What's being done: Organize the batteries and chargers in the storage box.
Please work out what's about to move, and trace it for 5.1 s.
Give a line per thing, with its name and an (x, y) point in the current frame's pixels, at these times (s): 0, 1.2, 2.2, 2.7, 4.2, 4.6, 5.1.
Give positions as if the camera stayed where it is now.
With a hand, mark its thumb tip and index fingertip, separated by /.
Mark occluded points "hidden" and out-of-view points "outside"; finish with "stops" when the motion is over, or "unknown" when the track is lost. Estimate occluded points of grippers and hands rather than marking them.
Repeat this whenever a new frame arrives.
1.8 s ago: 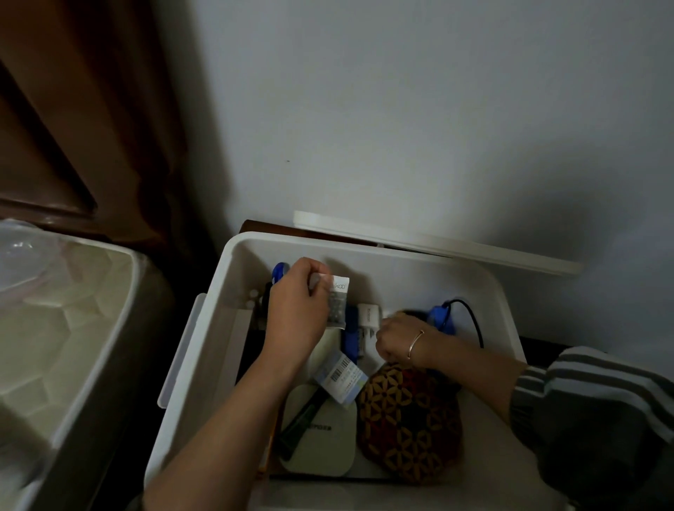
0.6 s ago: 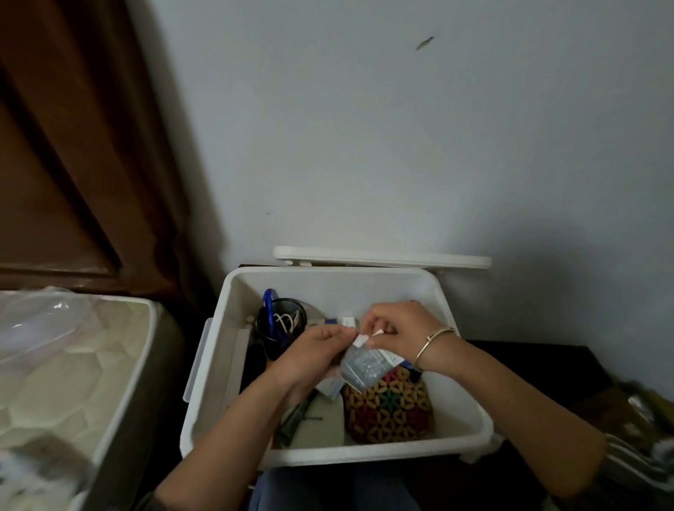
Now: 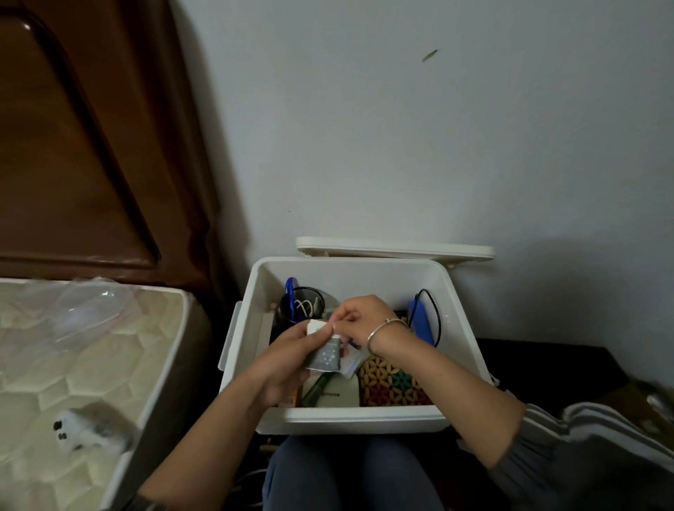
small clear plastic packets with white labels: (324, 349) (294, 348) (305, 342) (288, 318) stops
small blue and white box: (353, 361) (391, 314) (339, 329) (317, 315) (319, 313) (313, 318) (317, 322)
pack of black batteries: hidden (389, 307) (389, 307) (389, 307) (389, 322) (392, 323) (395, 324)
left hand: (334, 330)/(341, 330) (306, 335)/(308, 356) (328, 313)/(326, 335) (308, 305)/(307, 319) (308, 305)/(306, 320) (304, 308)/(302, 324) (310, 313)/(306, 327)
right hand: (331, 326)/(327, 328) (381, 309)/(389, 312) (342, 296)/(336, 322) (351, 325)/(364, 336) (409, 320)/(402, 320) (365, 325)/(365, 308) (373, 330)/(370, 305)

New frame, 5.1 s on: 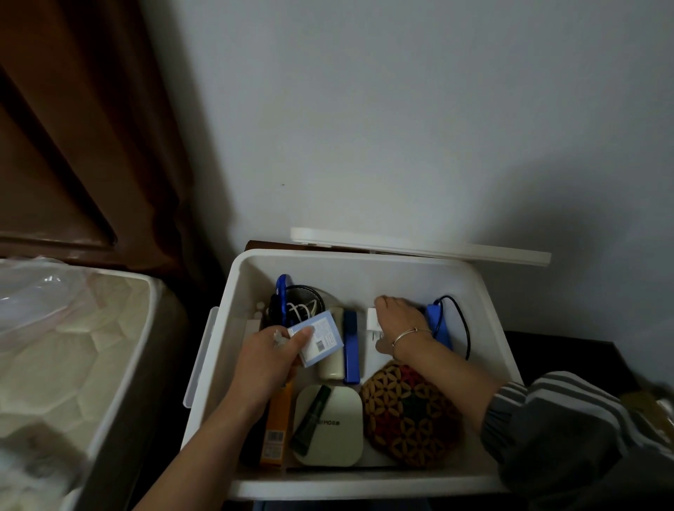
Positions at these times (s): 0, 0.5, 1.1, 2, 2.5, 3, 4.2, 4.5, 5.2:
small clear plastic packets with white labels: (280, 338) hidden hidden hidden hidden hidden hidden hidden (309, 364)
small blue and white box: (316, 338) (386, 326) (384, 326) (372, 323) stops
white plug charger: (374, 320) (439, 287) (451, 276) (458, 278) (485, 296) (478, 293) (485, 290) (485, 289) (442, 308)
dark green tube: (311, 420) (311, 420) (311, 420) (311, 420) (312, 418) (390, 335) (391, 331) stops
left hand: (308, 327)/(302, 345) (377, 318)/(375, 338) (381, 332)/(371, 321) (337, 344)/(334, 344) (317, 413)/(309, 387) (396, 336)/(375, 330) (392, 342)/(382, 336) (388, 337)/(375, 335) (330, 362)/(333, 333)
right hand: (381, 338)/(379, 307) (418, 307)/(444, 281) (425, 294)/(457, 271) (433, 296)/(466, 274) (460, 308)/(491, 289) (451, 309)/(488, 288) (457, 307)/(494, 285) (458, 308)/(495, 284) (426, 332)/(453, 300)

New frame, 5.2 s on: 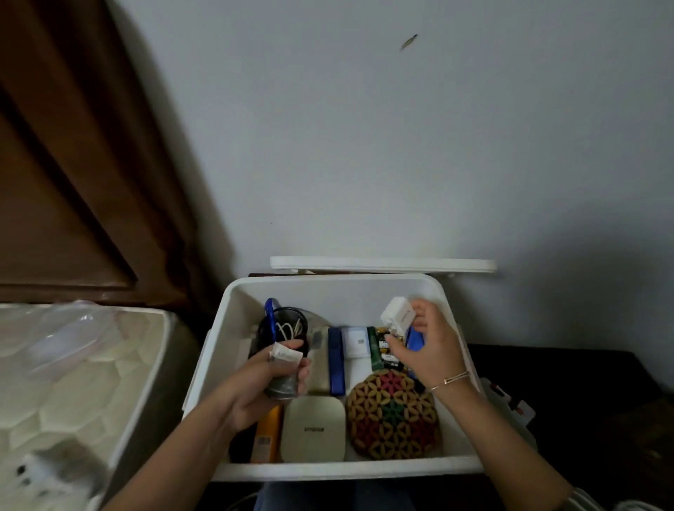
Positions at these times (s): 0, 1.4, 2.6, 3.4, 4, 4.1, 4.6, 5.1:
small clear plastic packets with white labels: (283, 371) (253, 401) (278, 385) (309, 376) (304, 376) stops
white plug charger: (397, 315) (352, 368) stops
left hand: (300, 367)/(305, 344) (256, 385)/(269, 374) (284, 364)/(295, 346) (192, 366)/(206, 365) (195, 367)/(208, 371) (196, 368)/(207, 369) (195, 368)/(208, 370) (197, 368)/(207, 376)
right hand: (385, 338)/(407, 307) (367, 362)/(358, 343) (286, 391)/(283, 394) (311, 370)/(327, 375) (305, 363)/(314, 363) (306, 365)/(314, 369) (311, 366)/(323, 366) (312, 372)/(316, 377)

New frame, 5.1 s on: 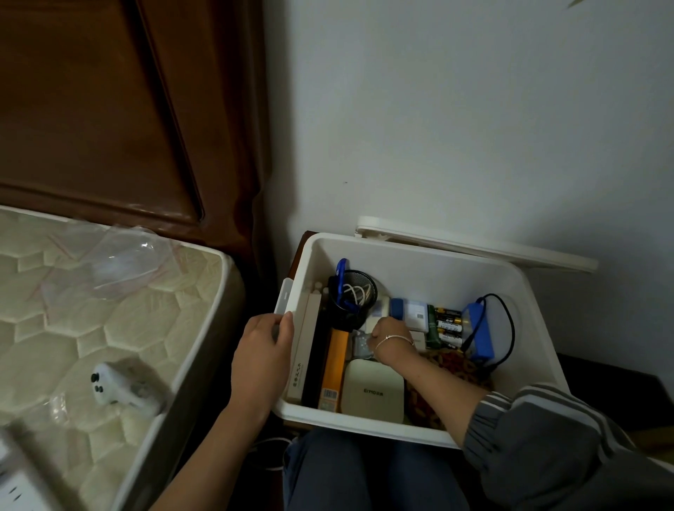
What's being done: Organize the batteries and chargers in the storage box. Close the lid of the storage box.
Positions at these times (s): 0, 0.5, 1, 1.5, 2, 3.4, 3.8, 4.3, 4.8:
white storage box lid with gray handle: (476, 244) (476, 244) (476, 244) (476, 244) (462, 247) outside (503, 397) (434, 391) (417, 327)
left hand: (287, 314)/(289, 323) (286, 313)/(289, 322) (285, 313)/(286, 315) (329, 213)/(326, 215) (361, 203)/(350, 222) (317, 256)/(237, 28) (254, 269)/(254, 246) (297, 318)/(302, 317) (303, 272)/(307, 280)
right hand: (373, 338)/(376, 344) (379, 330)/(375, 332) (376, 328)/(380, 328) (598, 236)/(597, 236) (580, 244)/(573, 266) outside outside (574, 409)/(562, 366) (539, 324)/(530, 305)

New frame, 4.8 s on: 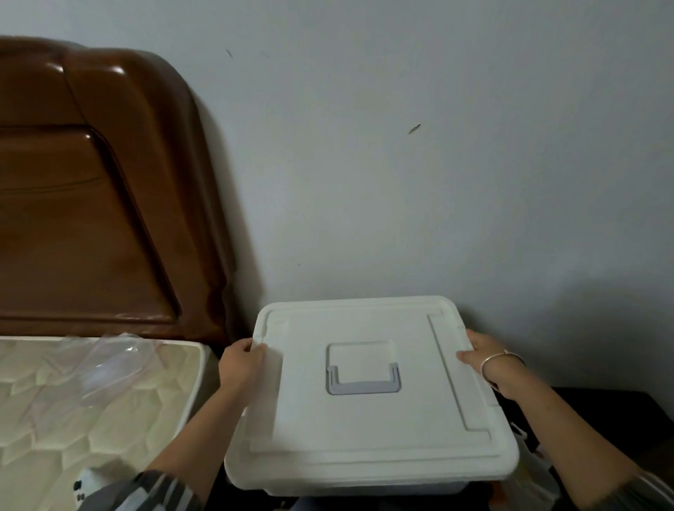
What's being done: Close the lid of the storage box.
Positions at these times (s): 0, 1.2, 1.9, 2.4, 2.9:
left hand: (260, 346)/(265, 352) (269, 350)/(269, 374) (252, 369)/(244, 372) (253, 372)/(244, 368) (263, 375)/(257, 352)
right hand: (458, 355)/(452, 340) (450, 339)/(456, 370) (458, 354)/(471, 361) (473, 358)/(472, 360) (450, 371)/(462, 344)

